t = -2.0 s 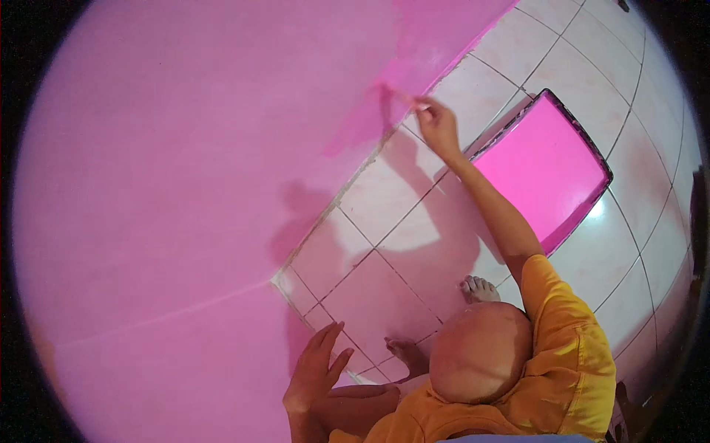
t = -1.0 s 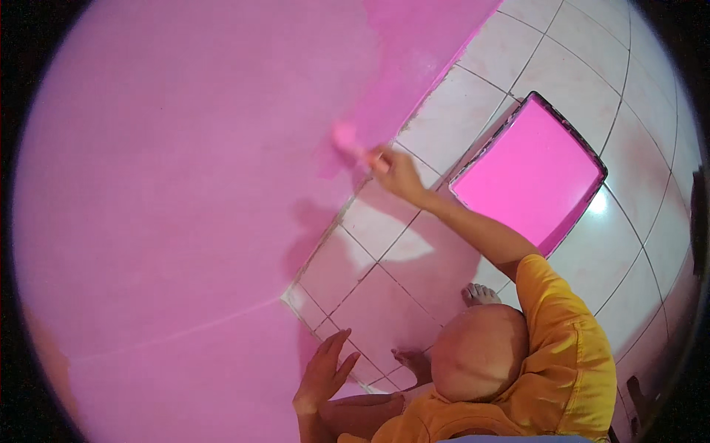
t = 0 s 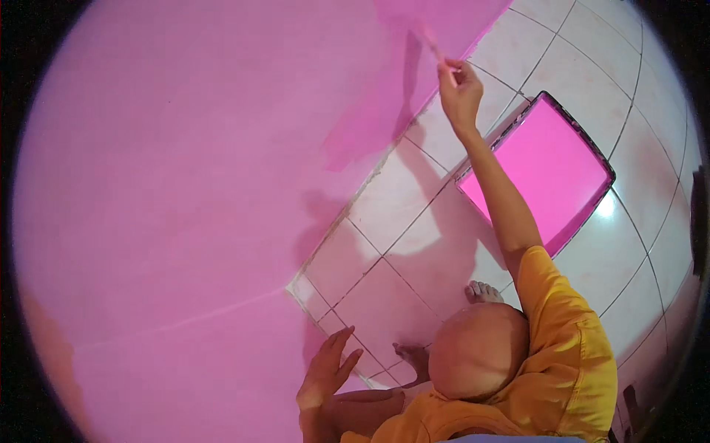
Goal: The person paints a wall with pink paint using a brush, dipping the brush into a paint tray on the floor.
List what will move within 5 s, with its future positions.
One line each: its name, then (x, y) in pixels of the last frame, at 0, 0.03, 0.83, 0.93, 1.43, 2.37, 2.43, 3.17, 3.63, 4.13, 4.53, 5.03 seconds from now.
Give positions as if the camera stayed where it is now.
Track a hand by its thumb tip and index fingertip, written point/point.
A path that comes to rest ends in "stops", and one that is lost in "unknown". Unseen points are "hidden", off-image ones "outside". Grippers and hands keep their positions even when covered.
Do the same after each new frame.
pink paintbrush: (435, 50) (441, 47) (433, 80) (404, 120) (430, 100) (366, 185) (359, 194) (385, 161) (352, 204) (357, 186) (398, 134) (394, 128)
right hand: (429, 76)/(430, 72) (435, 70)/(437, 67) (435, 94)/(437, 93) (407, 131)/(407, 133) (435, 110)/(439, 110) (379, 186)/(382, 183) (375, 194)/(377, 191) (393, 166)/(395, 162) (367, 201)/(369, 197) (371, 193)/(373, 189) (405, 150)/(407, 148) (403, 138)/(406, 136)

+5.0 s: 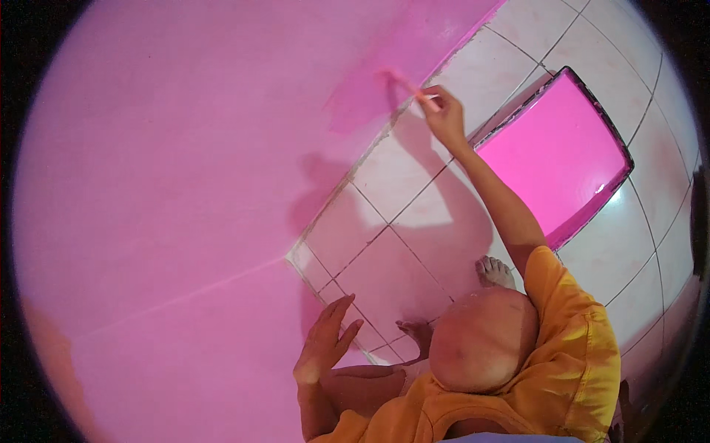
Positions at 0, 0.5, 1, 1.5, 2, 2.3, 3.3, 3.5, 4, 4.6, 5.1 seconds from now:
pink paintbrush: (408, 87) (363, 154) (380, 107) (448, 39) (364, 128) (468, 5) (390, 69) (355, 163) (446, 42) (434, 75) (393, 134)
right hand: (418, 99)/(420, 97) (378, 156)/(379, 147) (391, 126)/(393, 122) (450, 52)/(454, 50) (386, 128)/(384, 118) (470, 21)/(473, 20) (400, 91)/(403, 85) (376, 155)/(375, 146) (450, 58)/(456, 56) (439, 82)/(443, 75) (414, 130)/(413, 122)

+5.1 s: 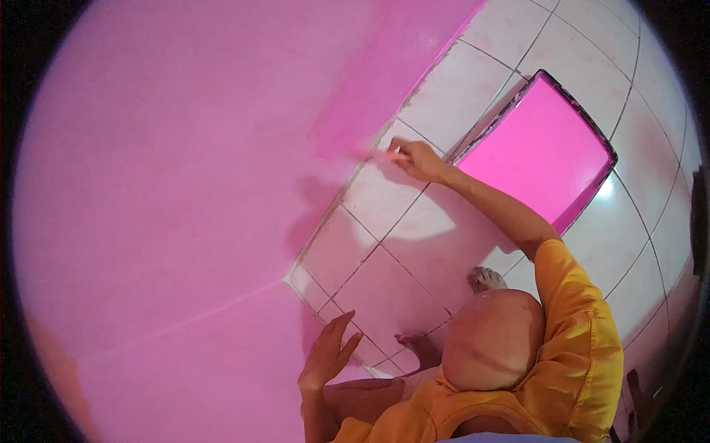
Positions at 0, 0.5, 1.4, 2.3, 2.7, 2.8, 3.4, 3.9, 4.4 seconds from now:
pink paintbrush: (377, 155) (470, 46) (486, 27) (452, 29) (395, 87) (443, 32) (398, 86) (445, 17) outside
right hand: (398, 149)/(396, 142) (468, 61)/(472, 58) (487, 38)/(489, 33) (454, 40)/(459, 36) (416, 87)/(416, 80) (451, 39)/(452, 34) (421, 78)/(420, 74) (451, 27)/(452, 25) (491, 5)/(496, 4)

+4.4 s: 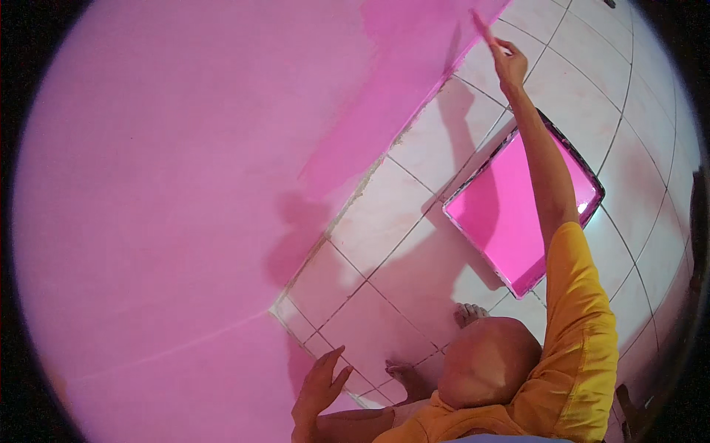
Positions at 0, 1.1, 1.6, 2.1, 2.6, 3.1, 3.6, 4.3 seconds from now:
pink paintbrush: (488, 35) (360, 144) (373, 119) (484, 200) (554, 180) (566, 180) (566, 191) (512, 123)
left hand: (351, 370)/(341, 348) (352, 371)/(342, 350) (353, 376)/(343, 350) (377, 408)/(373, 380) (389, 435)/(398, 423) (412, 435)/(423, 422) (418, 424)/(426, 411) (318, 400)/(305, 380)
right hand: (483, 41)/(488, 40) (379, 156)/(379, 148) (383, 138)/(385, 131) (499, 217)/(499, 201) (563, 189)/(565, 182) (585, 186)/(578, 184) (577, 188)/(577, 193) (539, 133)/(525, 133)

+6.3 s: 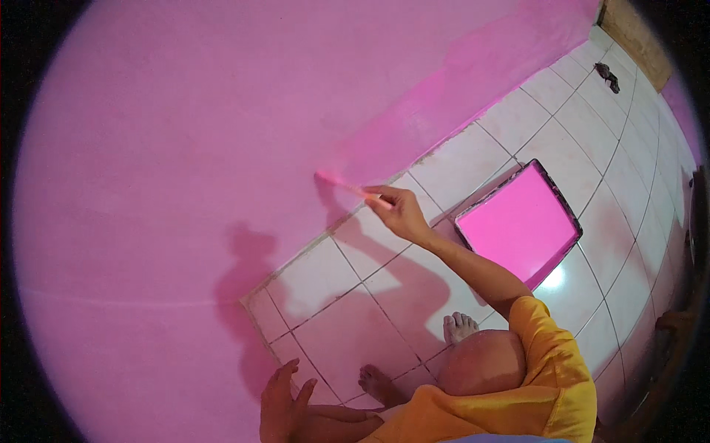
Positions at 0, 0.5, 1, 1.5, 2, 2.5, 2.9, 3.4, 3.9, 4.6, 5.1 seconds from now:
pink paintbrush: (353, 189) (411, 147) (416, 147) (361, 193) (417, 140) (480, 80) (391, 140) (443, 110) (472, 83) (460, 62) (511, 50)
left hand: (308, 383)/(296, 361) (318, 388)/(301, 367) (315, 385)/(297, 364) (319, 378)/(302, 358) (309, 378)/(300, 359) (316, 380)/(304, 360) (317, 379)/(305, 357) (318, 378)/(307, 358) (331, 378)/(310, 357) (327, 381)/(312, 359) (335, 384)/(311, 362)
right hand: (380, 190)/(379, 182) (410, 167)/(410, 160) (416, 162)/(417, 156) (377, 197)/(374, 189) (414, 158)/(416, 151) (481, 98)/(482, 93) (415, 146)/(410, 142) (457, 120)/(455, 113) (473, 93)/(474, 90) (467, 76)/(466, 71) (509, 62)/(511, 60)

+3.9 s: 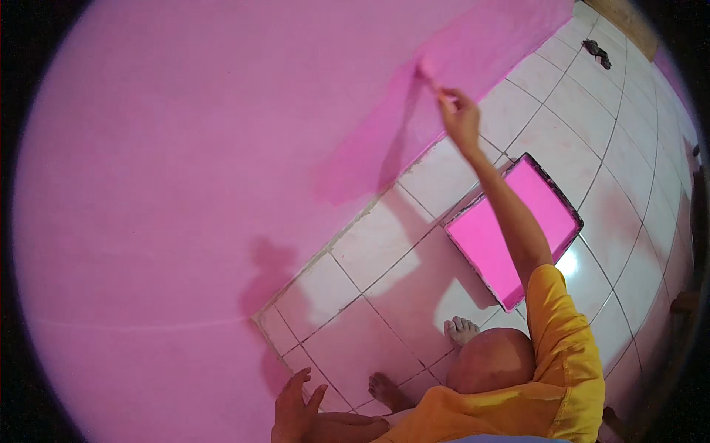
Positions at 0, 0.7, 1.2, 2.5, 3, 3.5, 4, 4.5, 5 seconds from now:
pink paintbrush: (436, 87) (418, 70) (471, 46) (456, 40) (383, 115) (325, 197) (367, 134) (457, 103) (537, 219)
left hand: (326, 389)/(306, 371) (323, 391)/(309, 372) (329, 394)/(308, 375) (328, 401)/(313, 380) (324, 403)/(309, 381) (321, 403)/(306, 381) (317, 406)/(303, 384) (315, 412)/(301, 390) (313, 403)/(300, 381)
right hand: (438, 98)/(440, 94) (426, 84)/(426, 78) (471, 59)/(473, 55) (459, 55)/(462, 50) (400, 124)/(399, 115) (350, 198)/(347, 188) (372, 154)/(375, 144) (466, 121)/(470, 116) (544, 224)/(548, 218)

